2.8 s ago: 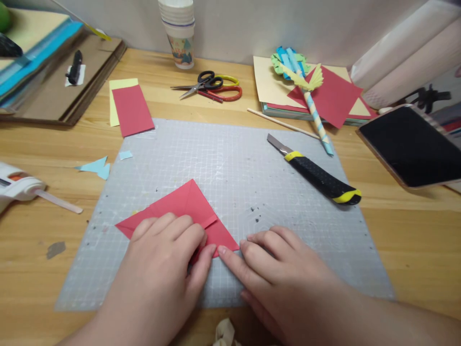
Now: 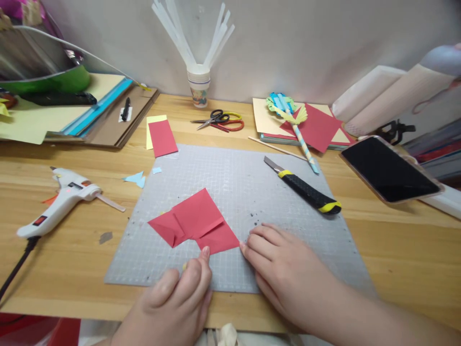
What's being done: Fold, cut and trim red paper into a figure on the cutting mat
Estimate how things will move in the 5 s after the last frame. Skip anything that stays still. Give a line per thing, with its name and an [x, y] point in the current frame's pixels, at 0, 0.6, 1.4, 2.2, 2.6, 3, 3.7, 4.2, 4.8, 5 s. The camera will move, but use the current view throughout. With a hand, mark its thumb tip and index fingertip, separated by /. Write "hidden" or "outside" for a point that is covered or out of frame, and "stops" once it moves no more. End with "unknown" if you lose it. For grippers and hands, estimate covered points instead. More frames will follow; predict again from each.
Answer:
folded red paper figure: [196, 220] [194, 224] [224, 217] [223, 230] [221, 226] [209, 234] [201, 215] [206, 212] stops
left hand: [207, 291]/[209, 278] [178, 255]/[184, 244] [205, 225]/[204, 209] [219, 260]/[222, 248] [219, 261]/[226, 244] [188, 243]/[205, 228] [187, 220]/[186, 196] [193, 233]/[206, 229] [194, 246]/[208, 233] [196, 247]/[208, 233]
right hand: [253, 261]/[241, 255] [249, 244]/[236, 228] [237, 200]/[240, 189] [275, 224]/[267, 215] [271, 225]/[264, 219] [235, 244]/[220, 216] [220, 206]/[228, 220] [223, 208]/[223, 212] [226, 219]/[219, 221] [225, 219]/[219, 221]

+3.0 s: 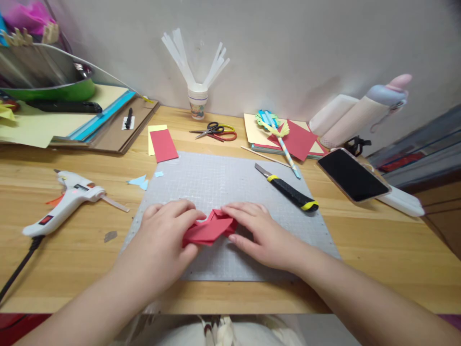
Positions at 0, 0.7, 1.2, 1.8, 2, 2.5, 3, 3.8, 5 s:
folded red paper figure: [210, 229] [202, 214] [206, 211] [203, 210] [203, 210] [202, 210] [200, 210] [200, 209] [193, 221]
left hand: [192, 237]/[206, 224] [189, 218]/[188, 197] [195, 229]/[207, 225] [197, 239]/[208, 229] [199, 241]/[209, 229] [204, 243]/[212, 230] [211, 243]/[216, 239] [210, 243]/[214, 233] [194, 255]/[205, 256]
right hand: [233, 237]/[219, 213] [219, 205]/[226, 218] [221, 208]/[221, 211] [224, 217]/[218, 218] [223, 217]/[218, 218] [227, 229]/[217, 217] [222, 251]/[213, 226] [230, 236]/[215, 226] [234, 247]/[220, 248]

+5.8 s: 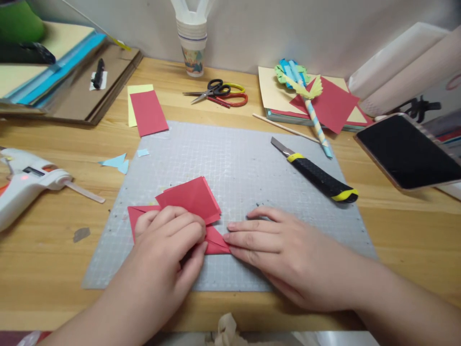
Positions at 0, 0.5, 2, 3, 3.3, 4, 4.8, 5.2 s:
left hand: [201, 238]/[202, 250] [198, 239]/[200, 250] [215, 240]/[205, 253] stops
right hand: [258, 261]/[225, 252] [270, 308]/[265, 305] [262, 288]/[262, 291] [258, 296]/[246, 282] [257, 296]/[248, 282] [261, 289]/[263, 296] [260, 291]/[261, 291] [257, 295]/[251, 286]

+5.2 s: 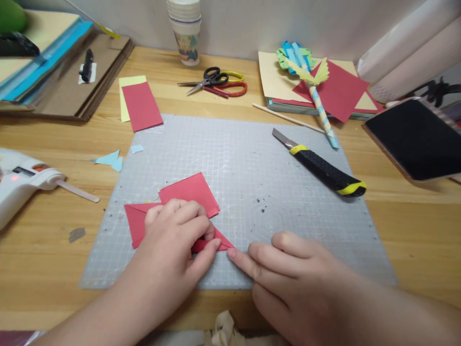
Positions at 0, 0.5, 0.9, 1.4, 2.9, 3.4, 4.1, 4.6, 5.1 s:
folded red paper figure: [190, 198] [191, 198] [187, 209] [187, 209] [187, 210] [181, 214] [180, 215] stops
left hand: [214, 236]/[208, 247] [209, 238]/[206, 240] [192, 246]/[189, 251] [194, 240]/[186, 250] [192, 240]/[206, 242] [196, 280]/[202, 266] [190, 275]/[202, 245] [184, 271]/[202, 243] [201, 277]/[216, 248]
right hand: [258, 295]/[252, 285] [254, 285]/[256, 287] [257, 284]/[249, 286] [261, 281]/[252, 284] [242, 278]/[225, 272] [242, 277]/[224, 274] [241, 285]/[227, 281] [232, 294]/[214, 274] [251, 301]/[231, 264]

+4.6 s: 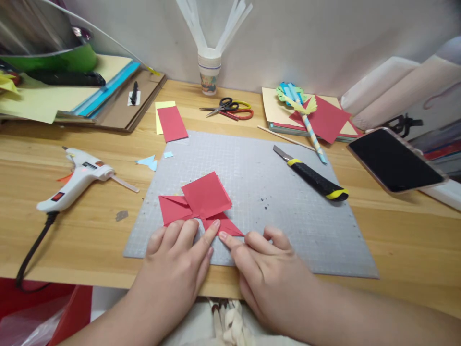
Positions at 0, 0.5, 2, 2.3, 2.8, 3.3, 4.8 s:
folded red paper figure: [201, 204] [200, 204] [226, 217] [226, 218] [221, 209] [239, 197] [236, 195]
left hand: [204, 247]/[217, 228] [217, 253]/[229, 232] [202, 249]/[220, 235] [197, 249]/[216, 237] [205, 239]/[220, 237] [216, 231]/[224, 228] [220, 225]/[218, 226]
right hand: [242, 266]/[227, 251] [257, 271]/[241, 244] [231, 277]/[224, 254] [230, 265]/[224, 261] [244, 248]/[239, 247] [248, 235]/[246, 240] [239, 213]/[243, 219]

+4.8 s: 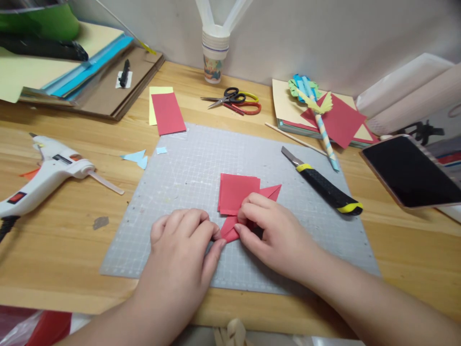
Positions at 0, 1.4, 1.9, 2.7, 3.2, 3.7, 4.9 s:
left hand: [218, 238]/[216, 239] [210, 278]/[220, 250] [222, 280]/[229, 250] [215, 276]/[222, 252] [222, 276]/[230, 248] [227, 277]/[233, 245] [211, 279]/[221, 251]

